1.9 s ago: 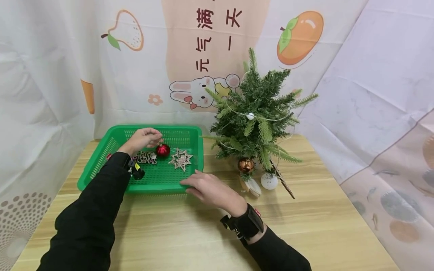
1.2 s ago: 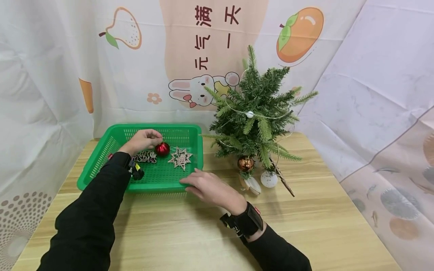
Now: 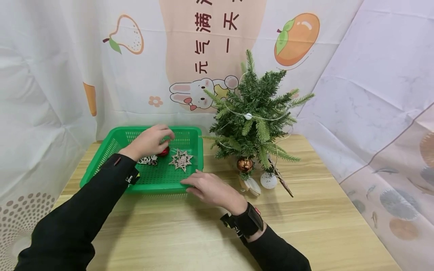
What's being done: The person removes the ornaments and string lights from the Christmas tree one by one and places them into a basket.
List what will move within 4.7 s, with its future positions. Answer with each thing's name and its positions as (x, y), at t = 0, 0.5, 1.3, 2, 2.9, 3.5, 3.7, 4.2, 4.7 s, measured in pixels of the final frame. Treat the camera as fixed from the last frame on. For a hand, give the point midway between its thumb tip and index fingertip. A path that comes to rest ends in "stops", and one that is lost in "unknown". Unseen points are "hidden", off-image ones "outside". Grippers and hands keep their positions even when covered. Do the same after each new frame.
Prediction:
gold ball ornament: (245, 165) (245, 165) (245, 165) (248, 164) (251, 169) stops
left hand: (175, 141) (189, 148) (235, 152) (249, 152) (250, 156) (252, 158) (252, 158) (250, 156) (249, 155)
right hand: (187, 188) (204, 180) (258, 164) (244, 171) (250, 175) (250, 176) (251, 177) (250, 176) (250, 173)

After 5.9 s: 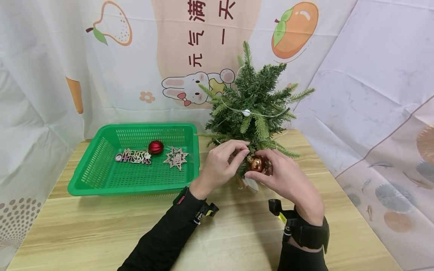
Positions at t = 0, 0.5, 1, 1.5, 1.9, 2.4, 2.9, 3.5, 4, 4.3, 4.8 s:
gold ball ornament: (256, 164) (259, 162) (259, 159) (259, 157) (260, 156) (258, 153) (247, 153) (220, 159) (203, 161) (199, 163) (188, 164)
left hand: (251, 153) (250, 151) (249, 153) (245, 155) (241, 153) (237, 149) (227, 148) (205, 148) (192, 150) (188, 151) (173, 146)
right hand: (256, 165) (257, 163) (259, 159) (260, 157) (261, 156) (258, 155) (250, 153) (224, 158) (207, 161) (203, 163) (199, 165)

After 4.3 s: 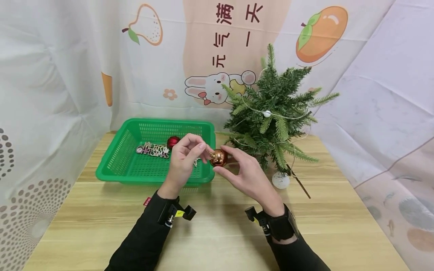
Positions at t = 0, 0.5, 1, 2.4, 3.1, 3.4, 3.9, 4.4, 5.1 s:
gold ball ornament: (218, 158) (208, 158) (177, 150) (139, 159) (138, 161) (137, 161) (136, 160) (140, 155) (140, 155)
left hand: (208, 146) (195, 140) (177, 125) (151, 154) (147, 155) (145, 153) (145, 154) (159, 149) (180, 144)
right hand: (221, 159) (217, 161) (208, 174) (206, 189) (207, 191) (207, 191) (207, 192) (206, 192) (211, 190)

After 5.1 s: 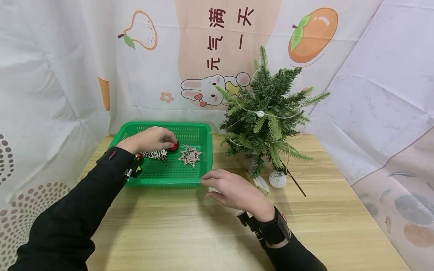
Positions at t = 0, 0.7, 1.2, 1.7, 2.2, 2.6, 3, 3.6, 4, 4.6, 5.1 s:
left hand: (177, 146) (203, 154) (232, 169) (252, 175) (263, 181) (262, 179) (259, 179) (256, 176) stops
right hand: (208, 190) (254, 190) (256, 197) (254, 197) (253, 186) (255, 189) (259, 194) (264, 195) stops

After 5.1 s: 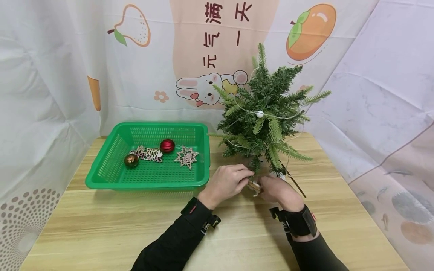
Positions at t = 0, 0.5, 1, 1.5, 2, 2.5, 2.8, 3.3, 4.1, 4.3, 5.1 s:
wooden snowman ornament: (255, 187) (255, 186) (256, 186) (256, 187) (257, 188) (254, 188) (253, 188) (252, 189) (251, 186) (249, 185) (246, 184)
left hand: (255, 177) (255, 177) (254, 177) (258, 177) (257, 177) (255, 174) (252, 172) (248, 170) (243, 167) (244, 169) (244, 172)
right hand: (266, 195) (267, 194) (268, 195) (267, 193) (269, 192) (266, 192) (266, 192) (266, 192) (259, 184) (257, 182) (252, 181)

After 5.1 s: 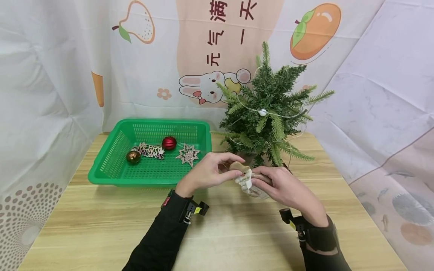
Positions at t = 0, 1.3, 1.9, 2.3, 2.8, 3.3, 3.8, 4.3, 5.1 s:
wooden snowman ornament: (249, 181) (188, 155) (171, 155) (172, 162) (169, 166) (169, 169) stops
left hand: (246, 170) (180, 138) (173, 139) (177, 148) (171, 151) (171, 157) (171, 161) (170, 161) (188, 147)
right hand: (253, 180) (212, 178) (197, 185) (198, 186) (198, 186) (198, 187) (198, 186) (198, 187) (234, 180)

